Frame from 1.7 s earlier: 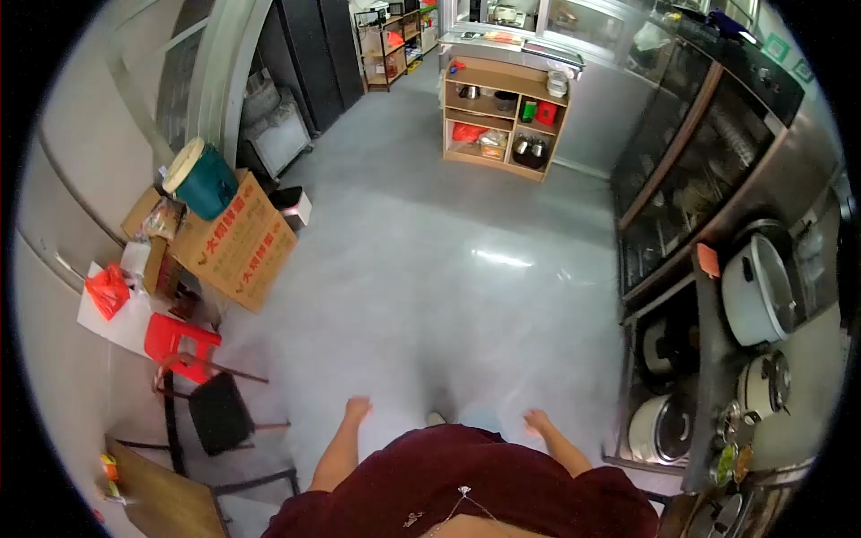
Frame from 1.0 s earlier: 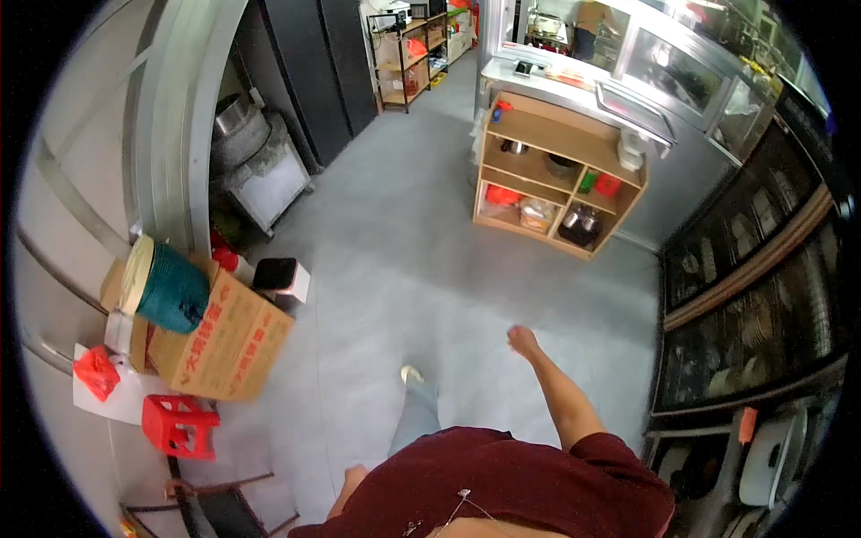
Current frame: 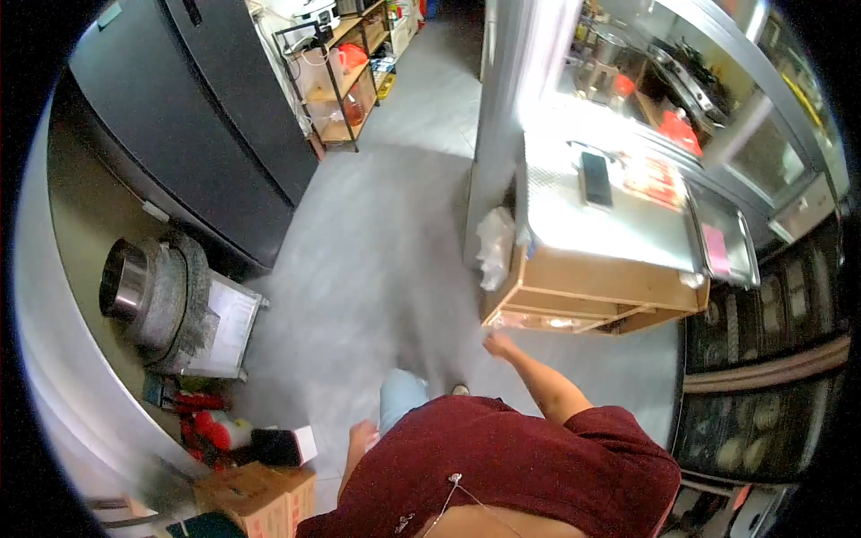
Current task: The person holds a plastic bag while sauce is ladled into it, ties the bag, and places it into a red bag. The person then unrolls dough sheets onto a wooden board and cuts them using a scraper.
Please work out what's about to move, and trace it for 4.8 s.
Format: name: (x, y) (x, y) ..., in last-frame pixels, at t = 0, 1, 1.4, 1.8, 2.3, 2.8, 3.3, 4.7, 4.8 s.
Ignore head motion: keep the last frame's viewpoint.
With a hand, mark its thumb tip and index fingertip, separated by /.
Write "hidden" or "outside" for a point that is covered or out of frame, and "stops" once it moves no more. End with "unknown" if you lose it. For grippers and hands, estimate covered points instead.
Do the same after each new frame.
left hand: (377, 424)/(372, 428) (352, 145)/(351, 151) (341, 140)/(337, 143) (396, 50)/(396, 53) (433, 52)/(430, 54) (503, 36)/(502, 38) (532, 42)/(529, 45) outside outside
right hand: (484, 345)/(488, 349) (449, 183)/(449, 188) (436, 102)/(436, 105) (443, 80)/(442, 83) (499, 61)/(498, 65) (540, 64)/(539, 67) (581, 67)/(580, 70) (563, 29)/(562, 30) (563, 26)/(563, 28)

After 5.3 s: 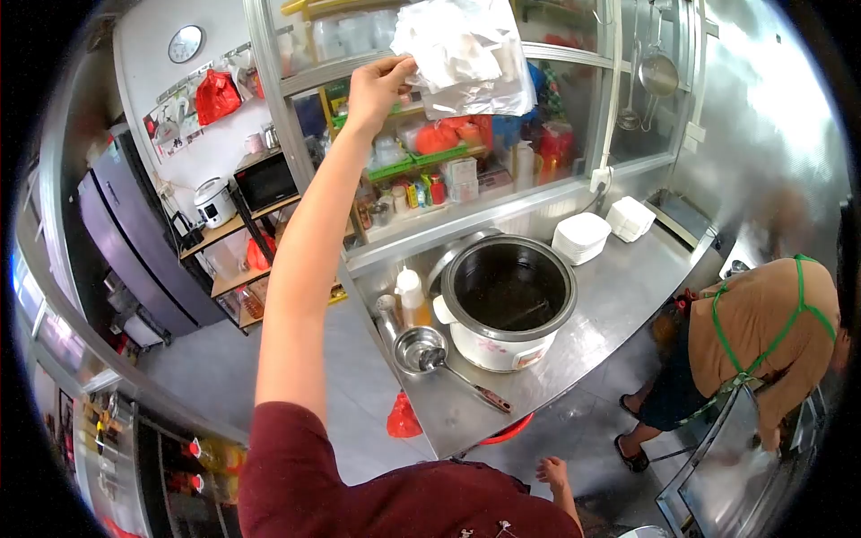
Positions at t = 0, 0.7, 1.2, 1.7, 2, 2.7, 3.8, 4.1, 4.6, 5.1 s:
small clear plastic bag: (437, 61) (353, 101) (506, 395) (470, 423) (429, 434) (412, 419) (537, 410) (576, 416) (555, 425) (544, 428)
left hand: (412, 60)/(410, 61) (378, 126)/(384, 152) (505, 403)/(508, 403) (467, 427)/(464, 405) (403, 429)/(408, 432) (386, 402)/(396, 398) (540, 411)/(540, 407) (547, 401)/(541, 406) (559, 412)/(555, 408) (518, 421)/(516, 418)
right hand: (543, 461)/(541, 462) (547, 462)/(544, 463) (503, 408)/(506, 385) (480, 416)/(474, 415) (442, 396)/(444, 402) (428, 376)/(426, 388) (546, 424)/(552, 426) (604, 428)/(611, 433) (566, 422)/(574, 401) (578, 417)/(575, 411)

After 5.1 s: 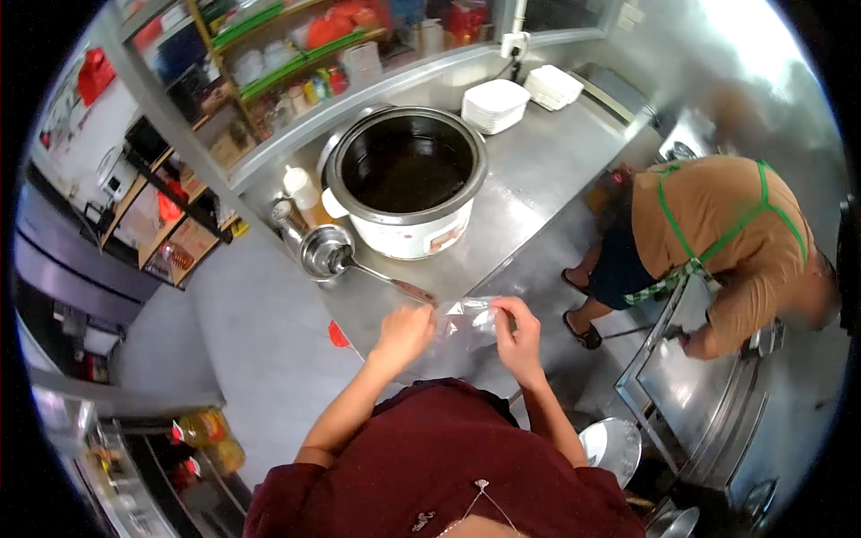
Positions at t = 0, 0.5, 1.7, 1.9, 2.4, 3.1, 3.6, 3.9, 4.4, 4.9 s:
small clear plastic bag: (461, 327) (447, 310) (377, 319) (375, 326) (367, 334) (361, 339) (357, 329) (345, 338) (337, 333) (355, 329)
left hand: (431, 320)/(429, 316) (432, 312)/(436, 303) (352, 338)/(331, 318) (343, 345)/(338, 343) (312, 329)/(322, 338) (313, 325)/(330, 331) (331, 323)/(350, 323) (314, 327)/(326, 329) (299, 325)/(311, 327) (324, 316)/(335, 318)
right hand: (500, 311)/(495, 305) (455, 320)/(463, 289) (421, 314)/(410, 296) (419, 314)/(410, 295) (412, 314)/(412, 311) (415, 316)/(403, 314) (362, 349)/(356, 319) (370, 322)/(369, 310) (332, 346)/(327, 336) (409, 298)/(405, 279)

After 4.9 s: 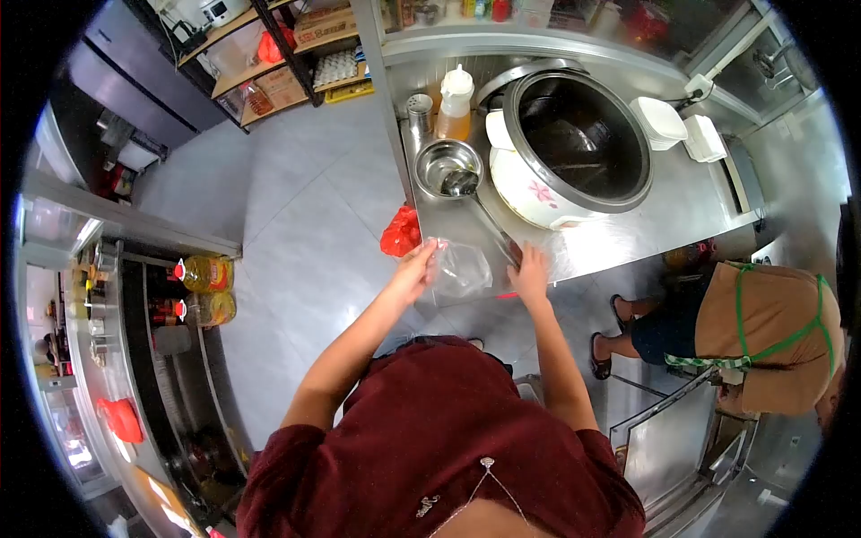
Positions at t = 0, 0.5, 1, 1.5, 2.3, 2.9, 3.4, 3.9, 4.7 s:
small clear plastic bag: (459, 269) (467, 261) (485, 247) (483, 247) (481, 245) (478, 239) (482, 234) (464, 237) (463, 236)
metal ladle with brown handle: (490, 219) (508, 191) (638, 175) (621, 169) (629, 188) (634, 187) (613, 209) (524, 259) (465, 270)
left hand: (433, 240)/(442, 247) (439, 231)/(449, 237) (454, 220)/(464, 222) (451, 221)/(460, 222) (451, 220)/(460, 221) (448, 212)/(457, 213) (452, 207)/(463, 210) (447, 210)/(460, 214) (436, 210)/(448, 212)
right hand: (516, 261)/(523, 242) (527, 246)/(531, 225) (618, 202)/(627, 192) (623, 182)/(623, 178) (657, 200)/(652, 194) (677, 210)/(671, 205) (679, 250)/(672, 243) (587, 304)/(584, 295) (494, 317)/(489, 308)

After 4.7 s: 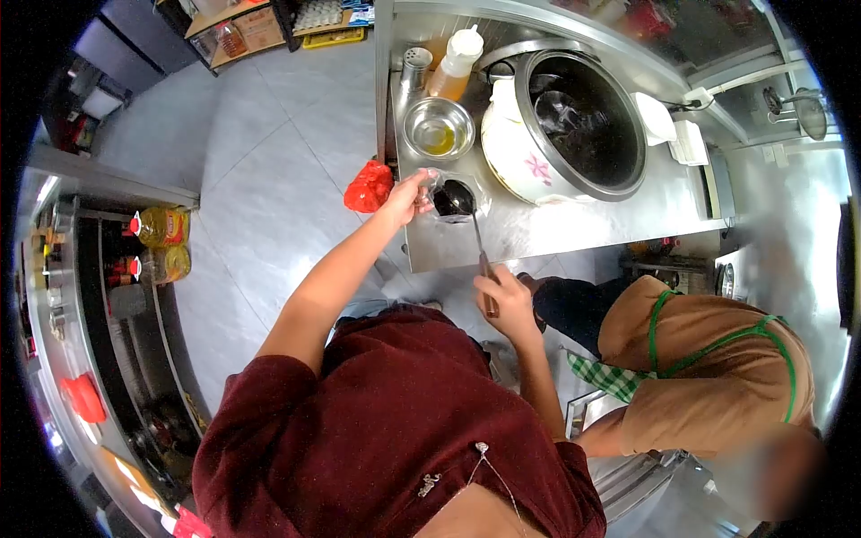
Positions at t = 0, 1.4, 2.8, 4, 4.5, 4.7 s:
metal ladle with brown handle: (479, 245) (638, 179) (542, 244) (516, 168) (503, 178) (515, 180)
right hand: (484, 291)/(482, 282) (659, 193)/(654, 188) (577, 272)/(575, 264) (509, 198)/(514, 182) (528, 200)/(533, 189) (535, 203)/(535, 197)

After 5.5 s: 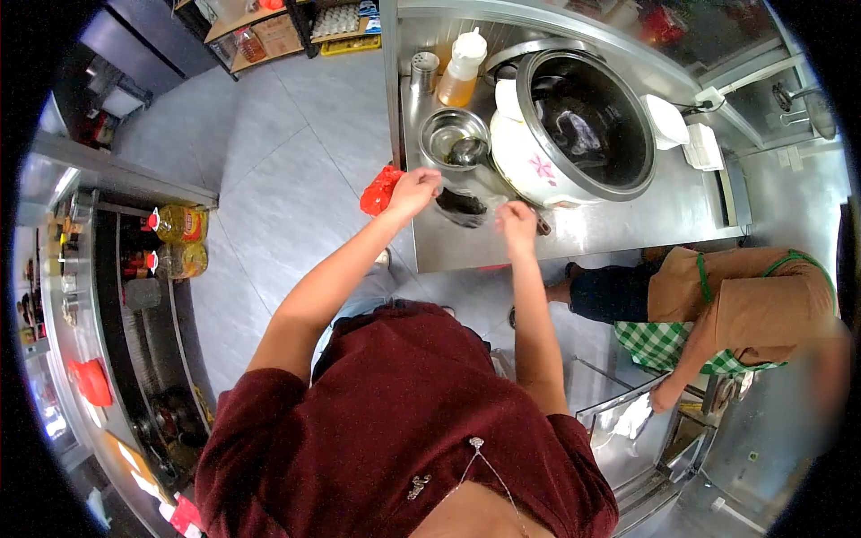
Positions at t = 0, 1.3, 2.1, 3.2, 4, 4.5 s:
small clear plastic bag: (463, 204) (499, 193) (517, 241) (488, 196) (476, 200) (471, 203)
left hand: (442, 177)/(442, 174) (466, 104)/(462, 112) (514, 195)/(498, 212) (479, 193)/(482, 198) (476, 188)/(480, 191) (467, 196)/(469, 196)
right hand: (499, 205)/(498, 209) (506, 205)/(500, 199) (520, 242)/(511, 229) (484, 207)/(487, 190) (502, 195)/(510, 167) (475, 196)/(492, 169)

